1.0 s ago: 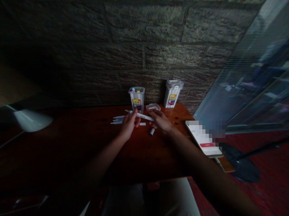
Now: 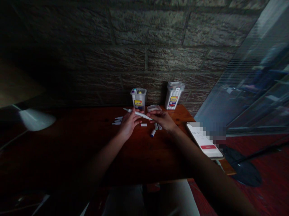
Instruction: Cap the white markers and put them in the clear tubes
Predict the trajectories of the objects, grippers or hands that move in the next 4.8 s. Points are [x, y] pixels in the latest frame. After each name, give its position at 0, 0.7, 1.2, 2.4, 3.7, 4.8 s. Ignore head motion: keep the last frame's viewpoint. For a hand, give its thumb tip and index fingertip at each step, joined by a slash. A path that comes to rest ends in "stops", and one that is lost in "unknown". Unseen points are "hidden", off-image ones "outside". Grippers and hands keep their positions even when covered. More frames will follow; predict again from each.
white marker: [140, 115] [140, 115] [144, 118] [148, 120] [146, 83] hidden
left hand: [137, 108]/[139, 111] [143, 113]/[146, 113] [145, 114]/[148, 115] [144, 114]/[145, 114] unknown
right hand: [148, 115]/[148, 115] [146, 114]/[148, 125] [144, 117]/[142, 123] [146, 116]/[144, 120] [145, 80]/[148, 80] [146, 90]/[146, 91]

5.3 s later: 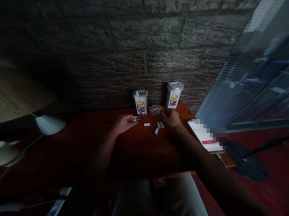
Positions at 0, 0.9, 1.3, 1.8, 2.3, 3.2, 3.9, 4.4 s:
white marker with green tips: [129, 126] [134, 129] [138, 126] [141, 121] [141, 120] [139, 121] [142, 121] [146, 112]
white and green marker cap: [158, 125] [158, 125] [158, 125] [150, 122] [153, 114] [152, 116] [151, 120] [156, 115]
left hand: [135, 122]/[134, 121] [140, 124]/[141, 123] [142, 125]/[141, 126] [146, 121]/[145, 118] [145, 121]/[145, 119] [143, 121]/[144, 119] [146, 122]/[148, 119] [145, 116]/[145, 121]

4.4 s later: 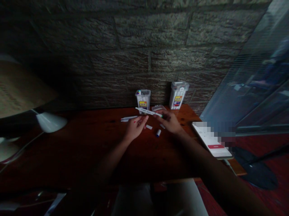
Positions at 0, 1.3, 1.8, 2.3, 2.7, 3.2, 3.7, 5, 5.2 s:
white marker with green tips: [149, 112] [148, 117] [155, 112] [163, 107] [161, 110] [146, 113] [136, 114] [141, 121] [142, 121]
white and green marker cap: [163, 126] [163, 126] [163, 126] [163, 126] [163, 126] [162, 126] [162, 125] [154, 114] [155, 114]
left hand: [147, 116]/[148, 122] [147, 115]/[146, 124] [148, 117]/[151, 122] [150, 118]/[151, 124] [150, 118]/[151, 124] [150, 118]/[150, 118] [139, 115]/[142, 115] [146, 121]/[146, 122] [147, 121]/[146, 122]
right hand: [154, 116]/[153, 114] [150, 122]/[149, 119] [154, 114]/[151, 116] [164, 105]/[158, 108] [160, 105]/[160, 115] [152, 119]/[149, 116] [159, 126]/[162, 122] [157, 115]/[156, 111] [156, 115]/[156, 111]

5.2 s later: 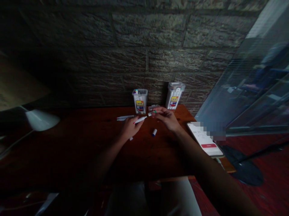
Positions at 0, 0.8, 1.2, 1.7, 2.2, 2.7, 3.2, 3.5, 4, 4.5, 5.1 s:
white marker with green tips: [138, 121] [132, 111] [124, 110] [133, 114] [144, 119] [151, 116] [158, 115] [166, 114] [170, 116] [168, 117] [154, 116]
white and green marker cap: hidden hidden hidden hidden hidden [143, 124] [153, 124] [163, 123] [165, 124] [163, 125] [147, 121]
white and green marker cap: [151, 113] [137, 106] [129, 104] [139, 109] [153, 114] [159, 109] [164, 106] [172, 103] [175, 108] [173, 109] [163, 110]
white marker cap: [131, 139] [131, 139] [139, 132] [145, 126] [147, 128] stops
left hand: [143, 120]/[142, 121] [135, 111]/[136, 111] [127, 107]/[127, 106] [137, 113]/[136, 111] [146, 120]/[146, 114] [148, 123]/[148, 121] [149, 123]/[150, 121] [147, 121]/[149, 121] [147, 121]/[149, 121] [147, 121]/[149, 121] [148, 123]/[148, 118]
right hand: [153, 114]/[152, 110] [135, 129]/[135, 127] [130, 141]/[129, 140] [146, 127]/[145, 128] [146, 116]/[149, 111] [151, 112]/[158, 104] [158, 109]/[163, 101] [169, 100]/[165, 103] [181, 97]/[174, 114] [175, 100]/[171, 115] [167, 102]/[158, 109]

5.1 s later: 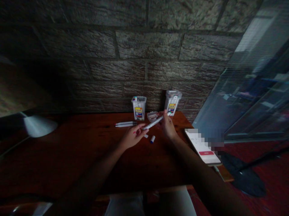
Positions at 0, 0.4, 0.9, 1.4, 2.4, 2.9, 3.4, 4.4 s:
white marker with green tips: [153, 124] [149, 119] [149, 120] [150, 120] [149, 122] [149, 121] [149, 120] [141, 127]
white and green marker cap: [146, 128] hidden hidden hidden hidden hidden hidden [133, 116]
white and green marker cap: [161, 118] hidden hidden hidden hidden hidden hidden [150, 140]
left hand: [147, 130]/[147, 126] [141, 123]/[143, 124] [141, 123]/[141, 124] [142, 124]/[143, 122] [141, 123]/[142, 125] [141, 123]/[142, 124] [140, 123]/[142, 123] [136, 117]/[137, 114]
right hand: [165, 111]/[157, 117] [160, 113]/[158, 115] [161, 112]/[159, 118] [161, 112]/[159, 117] [160, 112]/[159, 119] [161, 112]/[159, 118] [160, 113]/[159, 117] [141, 135]/[141, 132]

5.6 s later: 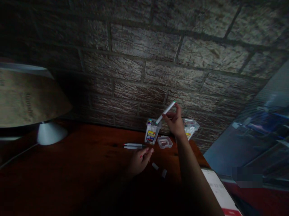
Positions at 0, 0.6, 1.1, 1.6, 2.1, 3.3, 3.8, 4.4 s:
white marker with green tips: hidden [158, 122] [155, 128] [154, 129] hidden hidden hidden hidden

